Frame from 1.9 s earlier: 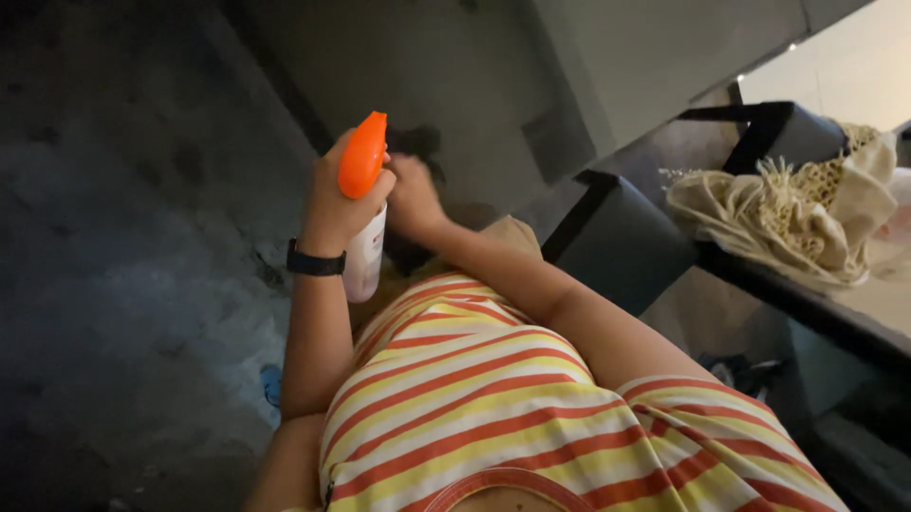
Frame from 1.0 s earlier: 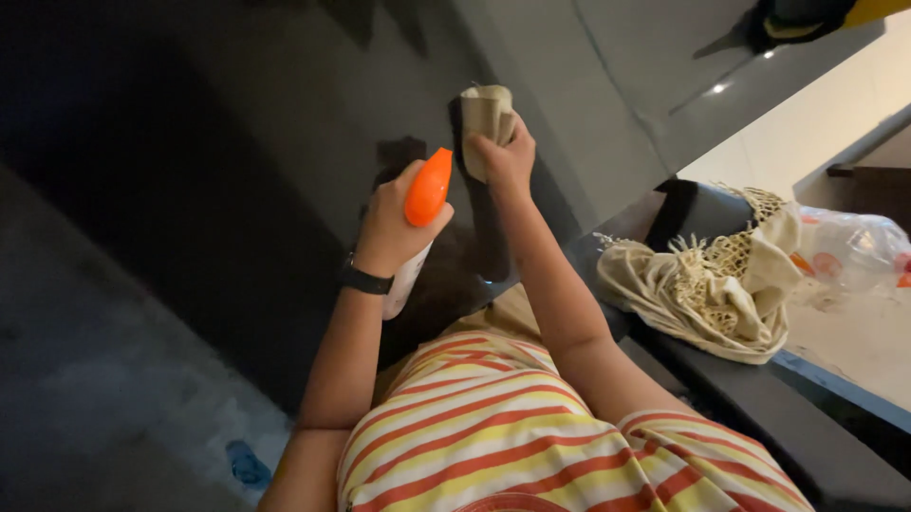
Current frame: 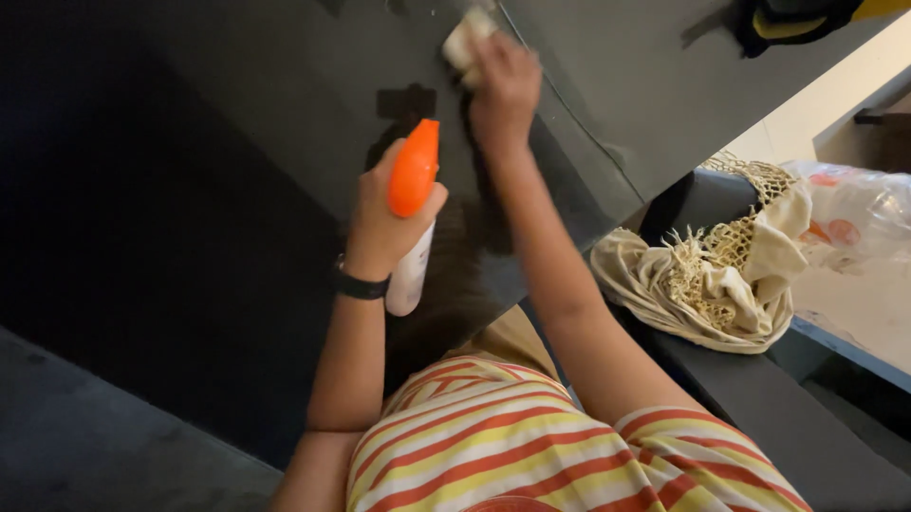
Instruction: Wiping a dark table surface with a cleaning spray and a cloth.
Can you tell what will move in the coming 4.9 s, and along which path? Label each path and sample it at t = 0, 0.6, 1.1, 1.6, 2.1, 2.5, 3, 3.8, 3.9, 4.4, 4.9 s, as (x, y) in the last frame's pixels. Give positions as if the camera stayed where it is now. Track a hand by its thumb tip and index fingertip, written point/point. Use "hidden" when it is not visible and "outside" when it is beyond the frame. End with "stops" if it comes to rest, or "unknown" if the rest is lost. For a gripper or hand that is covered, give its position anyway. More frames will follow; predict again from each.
white spray bottle with orange trigger head: (408, 199) (368, 203) (339, 214) (344, 243) (307, 284) (244, 345) (231, 401) outside outside outside outside
folded beige cleaning cloth: (468, 41) (475, 16) (316, 161) (483, 65) (320, 176) (303, 203) (349, 189) (159, 343) (144, 366) (210, 326) (213, 359)
left hand: (437, 182)/(423, 167) (395, 184)/(387, 158) (368, 190)/(362, 159) (370, 220)/(360, 195) (332, 262)/(325, 236) (270, 323)/(264, 297) (250, 379)/(238, 354) (157, 490)/(144, 471) (150, 499)/(140, 482) outside/(125, 509) outside/(148, 507)
right hand: (483, 73)/(472, 40) (493, 24)/outside (353, 187)/(345, 167) (507, 74)/(497, 36) (351, 212)/(337, 197) (341, 223)/(320, 213) (382, 212)/(354, 179) (191, 355)/(158, 340) (178, 376)/(148, 362) (249, 337)/(211, 331) (255, 369)/(218, 359)

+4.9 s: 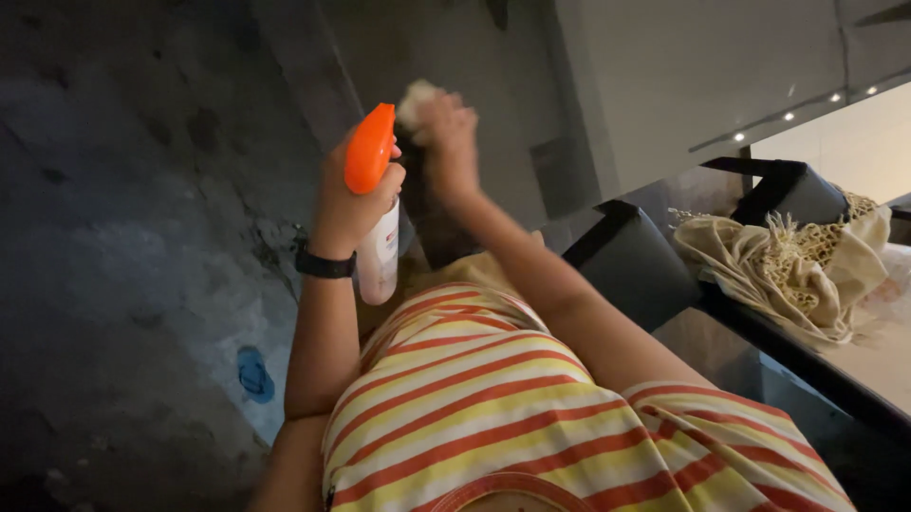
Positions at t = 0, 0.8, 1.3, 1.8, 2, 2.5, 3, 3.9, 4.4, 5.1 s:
white spray bottle with orange trigger head: (364, 178) (387, 165) (341, 177) (357, 179) (361, 171) (426, 136) (550, 67) outside outside outside
folded beige cleaning cloth: (414, 107) (493, 105) (444, 121) (393, 138) (414, 127) (470, 98) (577, 29) outside outside outside
left hand: (396, 167)/(396, 147) (415, 160)/(413, 146) (376, 163)/(372, 146) (386, 169)/(384, 156) (392, 160)/(390, 141) (458, 126)/(453, 110) (581, 56)/(574, 34) outside outside outside
right hand: (437, 143)/(426, 103) (510, 139)/(504, 99) (378, 212)/(370, 199) (410, 176)/(404, 140) (380, 187)/(378, 179) (483, 87)/(461, 89) (583, 22)/(568, 17) outside outside outside

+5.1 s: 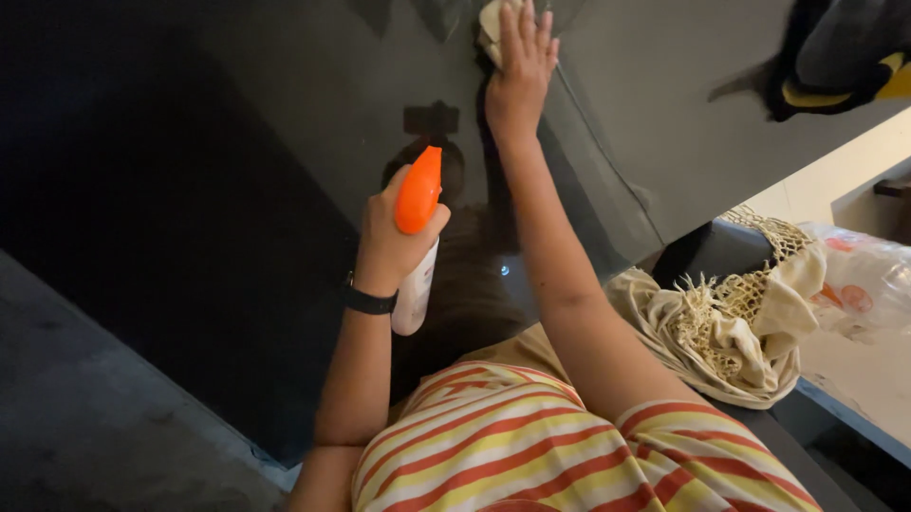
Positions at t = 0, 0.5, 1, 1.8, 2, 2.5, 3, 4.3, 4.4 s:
white spray bottle with orange trigger head: (414, 218) (393, 232) (419, 247) (382, 295) (375, 303) (309, 344) (299, 359) (138, 487) (142, 484)
folded beige cleaning cloth: (494, 28) (339, 150) (496, 75) (446, 101) (452, 115) (274, 217) (432, 150) (164, 314) (235, 276)
left hand: (439, 204)/(431, 188) (419, 216)/(408, 190) (443, 233)/(431, 215) (403, 277)/(388, 262) (393, 286)/(378, 270) (329, 323)/(313, 303) (312, 342)/(299, 327) (155, 473)/(136, 452) (156, 469)/(143, 456)
right hand: (513, 64)/(505, 6) (370, 155)/(344, 125) (514, 112)/(508, 61) (460, 135)/(452, 91) (462, 139)/(460, 99) (312, 228)/(280, 201) (438, 172)/(440, 139) (199, 327)/(181, 307) (268, 294)/(242, 279)

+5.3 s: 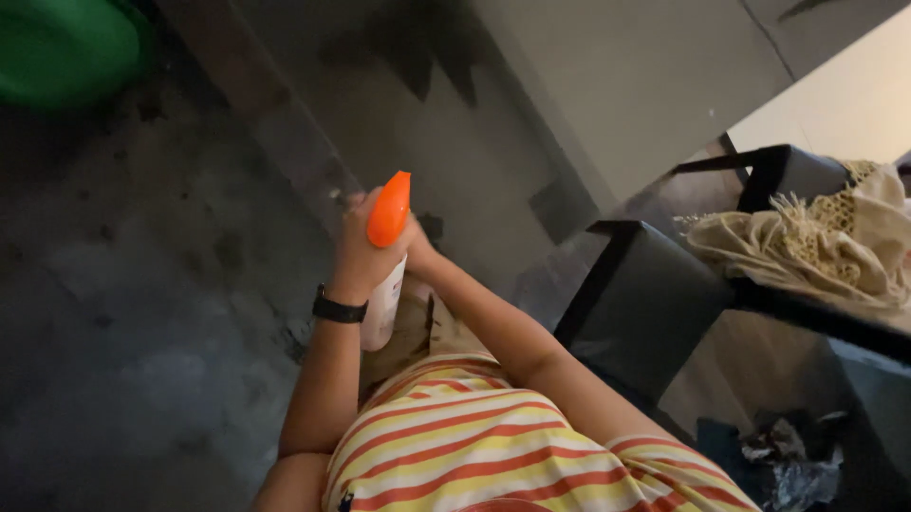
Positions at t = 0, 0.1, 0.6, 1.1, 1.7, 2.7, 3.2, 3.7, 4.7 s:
white spray bottle with orange trigger head: (384, 233) (385, 251) (389, 232) (306, 123) (371, 31) outside outside outside outside
folded beige cleaning cloth: (343, 198) (382, 184) (433, 179) (384, 85) (452, 31) outside outside outside outside
left hand: (411, 224)/(398, 204) (413, 236)/(400, 216) (413, 220)/(406, 180) (336, 121)/(335, 75) (397, 36)/(397, 1) outside outside outside outside
right hand: (371, 238)/(370, 211) (391, 218)/(388, 200) (438, 177)/(426, 173) (378, 98)/(384, 91) (437, 42)/(441, 37) outside outside outside outside

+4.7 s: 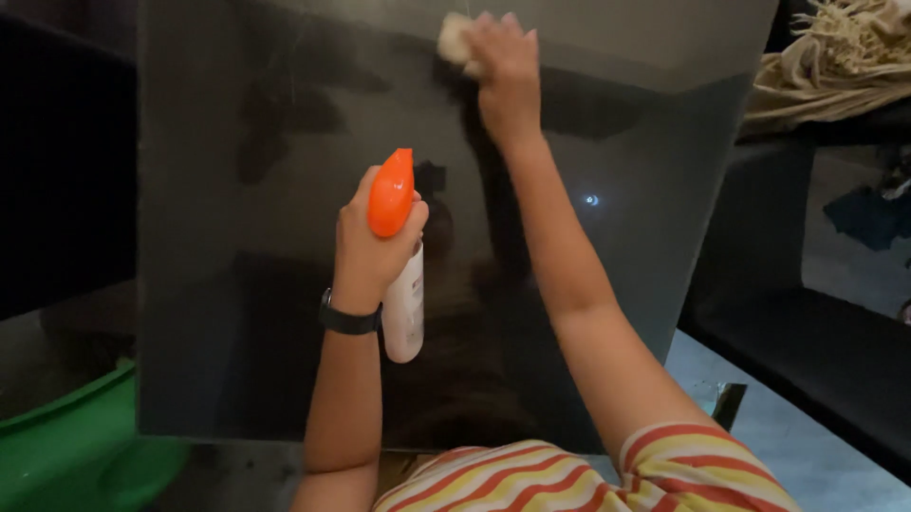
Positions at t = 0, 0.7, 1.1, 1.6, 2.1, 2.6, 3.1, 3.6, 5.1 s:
white spray bottle with orange trigger head: (389, 222) (352, 324) (360, 362) (349, 420) (341, 457) (336, 476) outside (370, 493) (387, 445)
folded beige cleaning cloth: (457, 41) (402, 288) (475, 178) (398, 374) (438, 282) (373, 452) (434, 368) (395, 459) (430, 248)
left hand: (419, 199)/(406, 190) (385, 304)/(371, 284) (387, 353)/(379, 334) (379, 409)/(364, 385) (367, 452)/(361, 428) (361, 476)/(353, 456) outside/(362, 495) (397, 494)/(392, 472) (407, 431)/(386, 416)
right hand: (485, 71)/(463, 40) (424, 284)/(403, 261) (499, 201)/(482, 171) (416, 378)/(396, 359) (463, 302)/(446, 277) (387, 451)/(372, 438) (454, 386)/(441, 364) (417, 460)/(396, 450) (451, 255)/(431, 237)

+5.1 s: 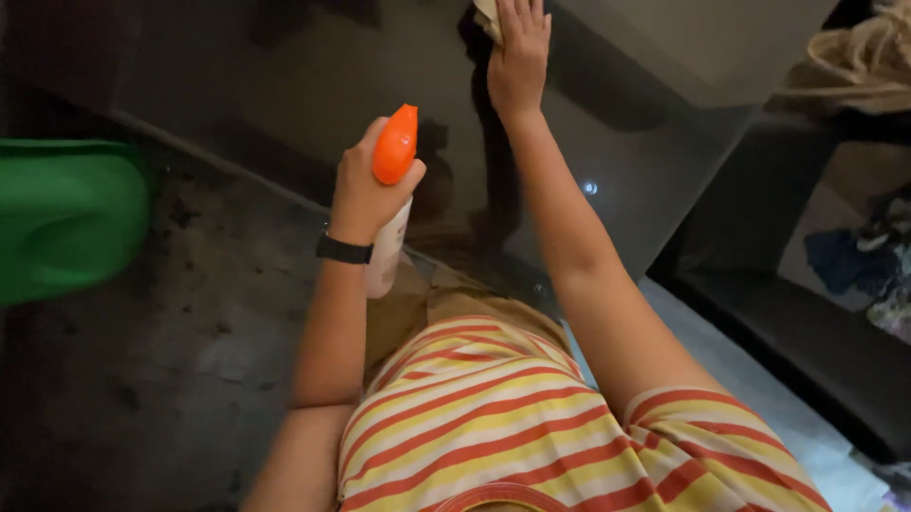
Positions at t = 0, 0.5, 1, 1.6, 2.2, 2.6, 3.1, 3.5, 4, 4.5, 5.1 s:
white spray bottle with orange trigger head: (391, 171) (341, 178) (263, 172) (246, 188) (291, 205) (297, 196) (295, 193) (272, 167) (283, 94) outside outside
folded beige cleaning cloth: (487, 17) (451, 55) (416, 92) (412, 130) (408, 163) (393, 166) (374, 170) (343, 160) (389, 46) outside outside
left hand: (417, 160)/(400, 140) (369, 164)/(353, 141) (296, 159)/(283, 129) (278, 178)/(263, 145) (316, 204)/(310, 171) (324, 200)/(320, 159) (322, 196)/(316, 163) (305, 167)/(300, 132) (317, 92)/(308, 64) outside outside
right hand: (503, 40)/outside (370, 171)/(363, 140) (433, 118)/(422, 90) (325, 236)/(309, 220) (426, 194)/(417, 159) (356, 253)/(331, 230) (392, 202)/(385, 165) (359, 183)/(344, 157) (349, 135)/(349, 104) outside outside

